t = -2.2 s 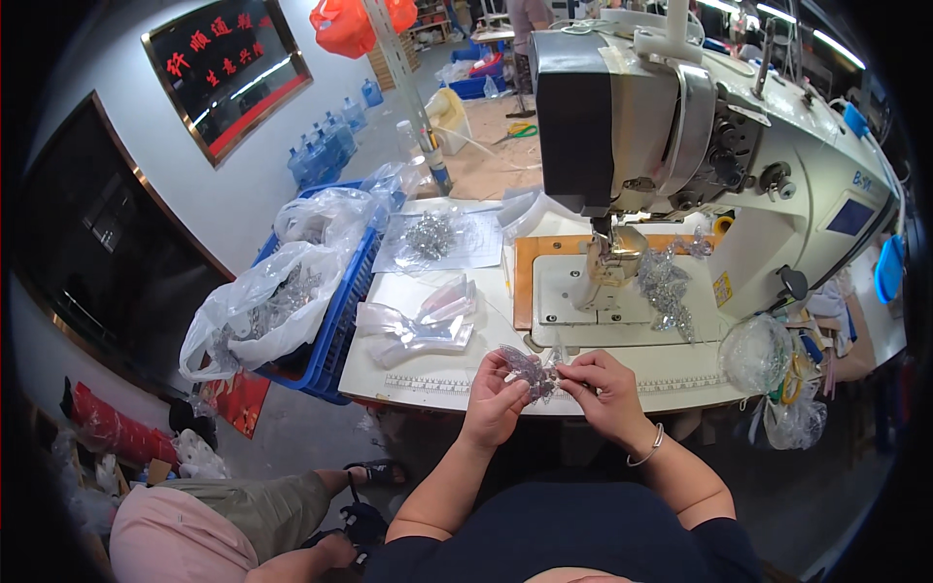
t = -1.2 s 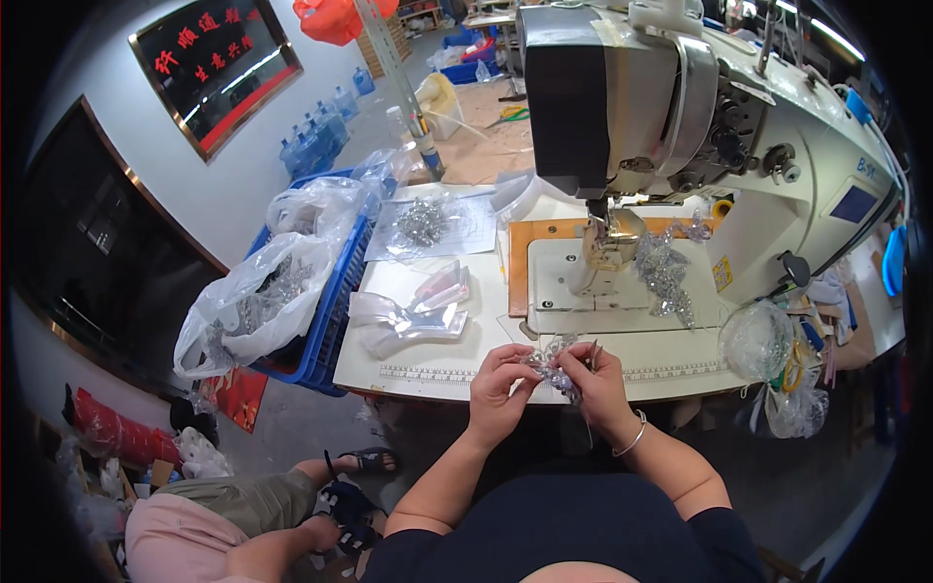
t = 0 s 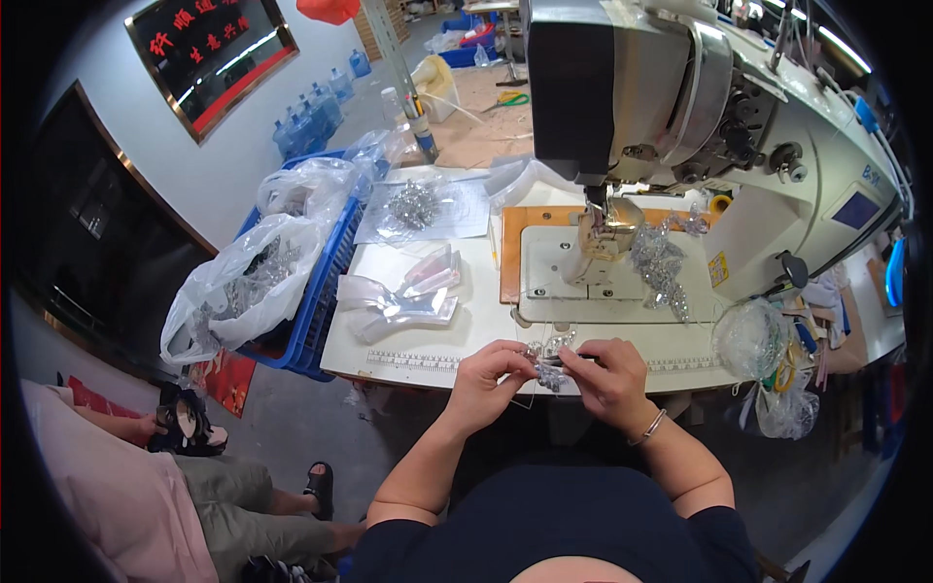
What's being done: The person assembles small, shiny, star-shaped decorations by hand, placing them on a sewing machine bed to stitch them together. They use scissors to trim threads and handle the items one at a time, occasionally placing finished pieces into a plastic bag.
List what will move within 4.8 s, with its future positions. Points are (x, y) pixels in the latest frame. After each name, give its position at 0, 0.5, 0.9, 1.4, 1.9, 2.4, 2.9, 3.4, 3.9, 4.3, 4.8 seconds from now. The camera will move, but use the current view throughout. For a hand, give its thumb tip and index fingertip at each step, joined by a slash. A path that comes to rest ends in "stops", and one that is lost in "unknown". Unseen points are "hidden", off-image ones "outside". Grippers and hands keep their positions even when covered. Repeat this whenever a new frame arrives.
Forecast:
rhinestone bow on clear plastic strap: (550, 364) (548, 363) (549, 362) (547, 362) (549, 363) (548, 360) (533, 344) (561, 357) (559, 352) (548, 365) (548, 361)
small thread snips: (580, 359) (577, 360) (580, 358) (576, 359) (576, 361) (579, 356) (578, 356) (613, 348) (622, 339) (599, 360) (585, 419)
left hand: (524, 373)/(531, 369) (526, 373)/(532, 369) (527, 372)/(533, 368) (525, 374)/(531, 368) (527, 375)/(534, 370) (527, 372)/(530, 366) (529, 358)/(524, 326) (537, 360)/(534, 337) (536, 355)/(531, 332) (505, 353)/(483, 324) (553, 410)/(551, 378)
right hand: (574, 372)/(564, 354) (579, 369)/(566, 353) (585, 367)/(569, 350) (586, 371)/(565, 352) (586, 373)/(564, 353) (584, 362)/(583, 345) (555, 367)/(561, 345) (582, 360)/(586, 348) (578, 349)/(598, 338) (592, 366)/(602, 352) (584, 396)/(581, 381)

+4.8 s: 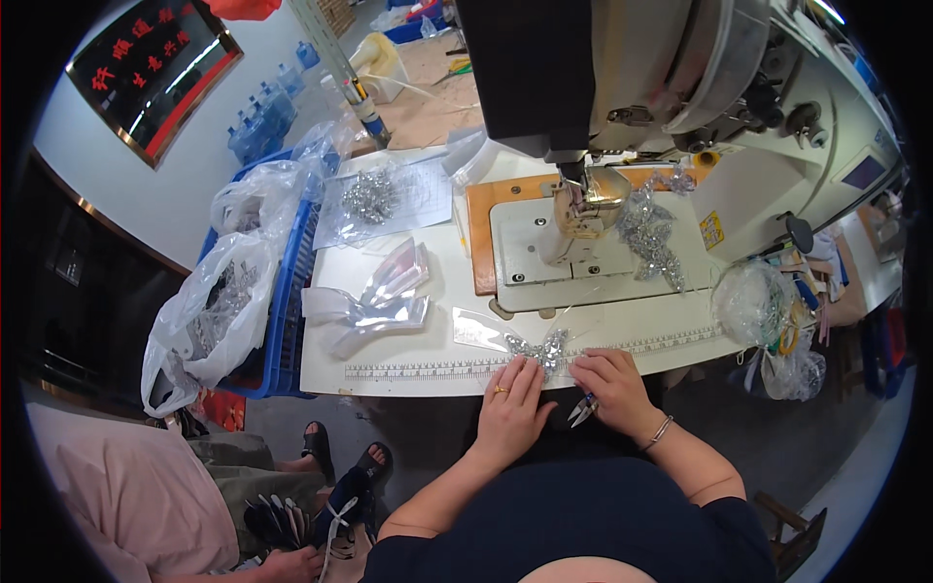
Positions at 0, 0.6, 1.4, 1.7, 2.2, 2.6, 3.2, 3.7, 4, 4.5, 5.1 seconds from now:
small thread snips: (585, 410) (577, 353) (560, 318) (558, 330) (599, 343) (561, 376) (571, 347) (578, 324) (563, 317) (566, 317) (582, 328)
left hand: (550, 402)/(543, 370) (539, 377)/(536, 353) (543, 380)/(546, 357) (541, 385)/(549, 356) (548, 387)/(551, 358) (544, 384)/(543, 357) (514, 358)/(520, 339) (546, 381)/(545, 359) stops
right hand: (582, 385)/(576, 370) (588, 353)/(576, 331) (561, 337)/(567, 320) (560, 339)/(566, 322) (594, 340)/(591, 325) (570, 379)/(557, 356) (566, 377)/(555, 358) (576, 336)/(583, 326) (570, 340)/(579, 322) (567, 345)/(575, 324) (577, 340)/(576, 322)

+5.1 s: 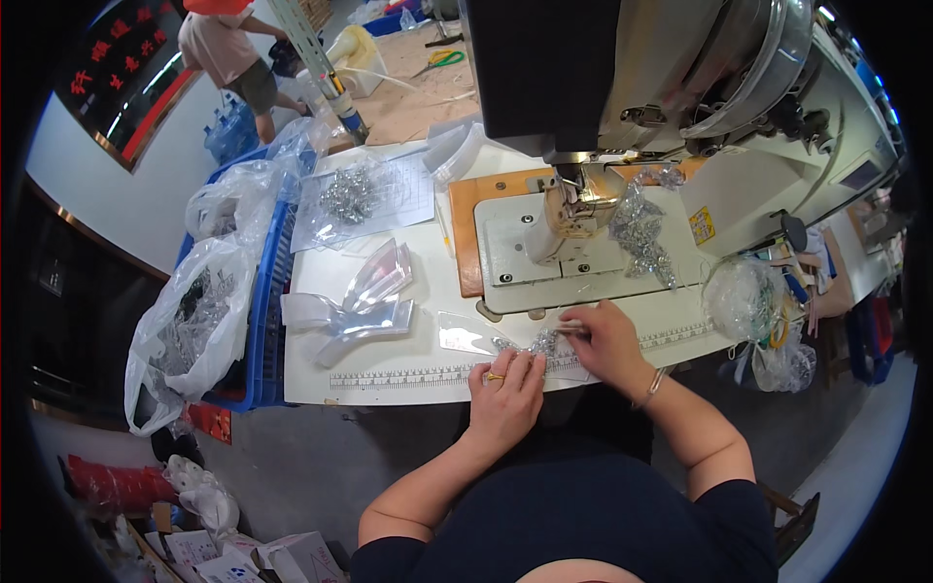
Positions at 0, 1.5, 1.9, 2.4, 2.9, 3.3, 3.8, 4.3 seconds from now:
rhinestone bow on clear plastic strap: (528, 348) (531, 361) (537, 358) (545, 367) (566, 356) (560, 347) (537, 293) (510, 311)
small thread snips: (573, 328) (558, 391) (610, 372) (603, 365) (624, 337) (612, 333) (591, 314) (568, 351)
left hand: (537, 382)/(541, 359) (536, 362)/(515, 354) (538, 374)/(531, 374) (548, 377)/(538, 375) (539, 339)/(556, 312) (527, 308)/(549, 296) (510, 364)/(502, 359) (510, 331)/(501, 320)
right hand: (568, 341)/(566, 322) (566, 375)/(550, 348) (578, 388)/(576, 366) (561, 375)/(559, 366) (581, 348)/(581, 346) (570, 340)/(573, 340) (559, 299)/(559, 301) (529, 339)/(530, 328)

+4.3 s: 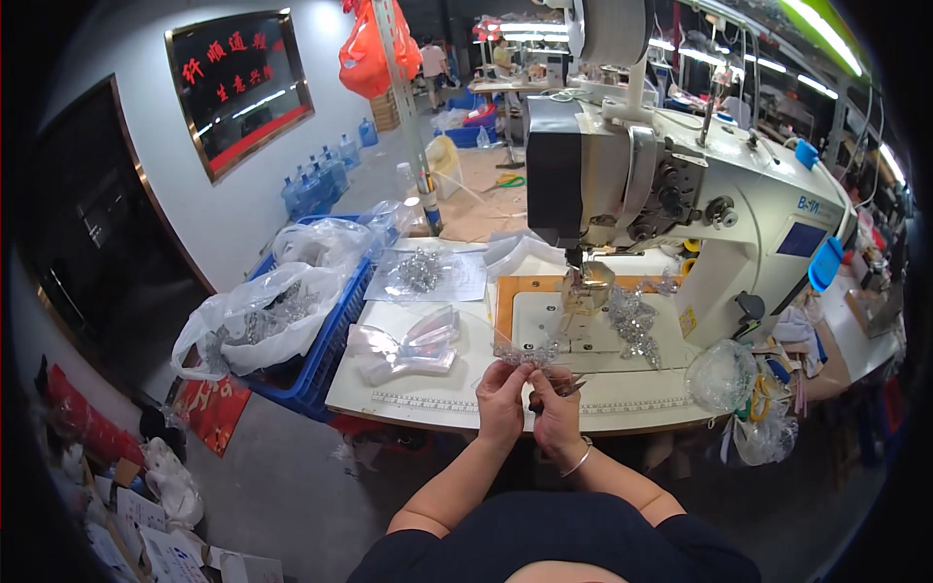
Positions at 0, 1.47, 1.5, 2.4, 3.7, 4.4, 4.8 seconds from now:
rhinestone bow on clear plastic strap: (526, 356) (522, 402) (522, 402) (535, 405) (547, 409) stops
small thread snips: (564, 389) (577, 403) (576, 403) (581, 404) hidden (572, 391) (578, 381)
left hand: (524, 371)/(519, 362) (518, 406)/(507, 388) (517, 405)/(505, 387) (529, 412)/(518, 397) (560, 465)/(562, 421) stops
right hand: (537, 375)/(538, 370) (550, 401)/(557, 401) (550, 399)/(558, 400) (551, 405)/(552, 403) (592, 393)/(600, 386) (573, 402)/(575, 393) (575, 401)/(575, 395)

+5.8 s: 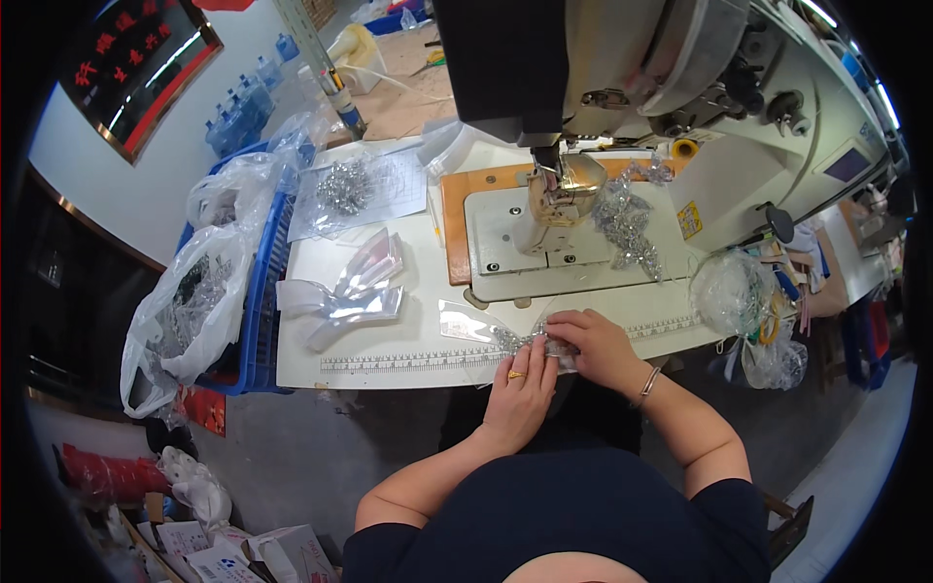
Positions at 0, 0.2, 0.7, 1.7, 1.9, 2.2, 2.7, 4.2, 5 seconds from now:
rhinestone bow on clear plastic strap: (525, 341) (526, 338) (527, 334) (536, 342) (519, 330) (515, 348) (530, 353) (519, 368) (521, 376)
small thread snips: hidden hidden (588, 371) (539, 330) (541, 284) (562, 325) (561, 323) (559, 347) (558, 358)
left hand: (548, 391)/(550, 352) (537, 394)/(537, 348) (541, 386)/(535, 340) (537, 360)/(523, 330) (523, 335)/(518, 325) (524, 338)/(524, 330) (534, 345)/(536, 335) (524, 376)/(525, 344) (527, 375)/(524, 358)
right hand: (570, 342)/(554, 329) (568, 342)/(549, 331) (596, 367)/(579, 358) (548, 319)/(545, 313) (545, 274)/(540, 264) (550, 327)/(554, 308) (551, 341)/(555, 321) (547, 346)/(544, 340) (555, 355)/(548, 354)

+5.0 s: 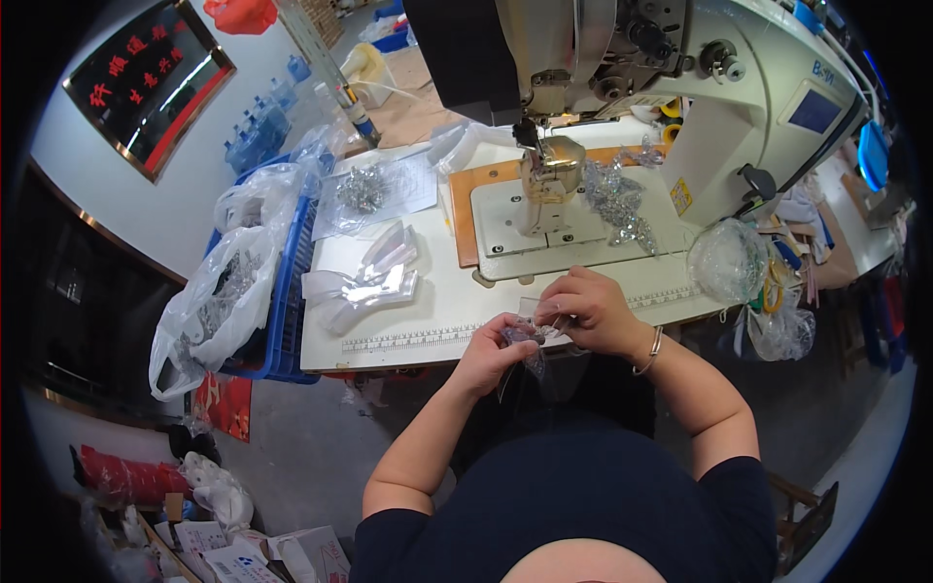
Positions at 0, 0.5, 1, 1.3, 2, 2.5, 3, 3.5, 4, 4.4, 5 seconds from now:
rhinestone bow on clear plastic strap: (526, 344) (525, 339) (525, 344) (516, 322) (521, 328) (498, 334) (502, 325) (534, 323) (523, 277) stops
small thread snips: (558, 324) (554, 319) (554, 329) (611, 271) (559, 315) (587, 321) (591, 323) (615, 293) (612, 270) (611, 273) (596, 275)
left hand: (533, 345)/(530, 330) (532, 346)/(531, 329) (527, 345)/(523, 332) (511, 335)/(509, 307) (519, 338)/(514, 310) (499, 346)/(501, 357) (511, 337)/(518, 347) (530, 355)/(527, 301) (509, 283)/(498, 259) (508, 285)/(497, 262) (530, 288)/(503, 262)
right hand: (556, 321)/(548, 319) (550, 316)/(545, 314) (550, 325)/(544, 319) (576, 269)/(588, 237) (527, 323)/(529, 315) (584, 275)/(529, 314) (571, 329)/(541, 309) (575, 303)/(573, 290) (597, 242)/(580, 251) (598, 245)/(579, 250) (561, 269)/(560, 267)

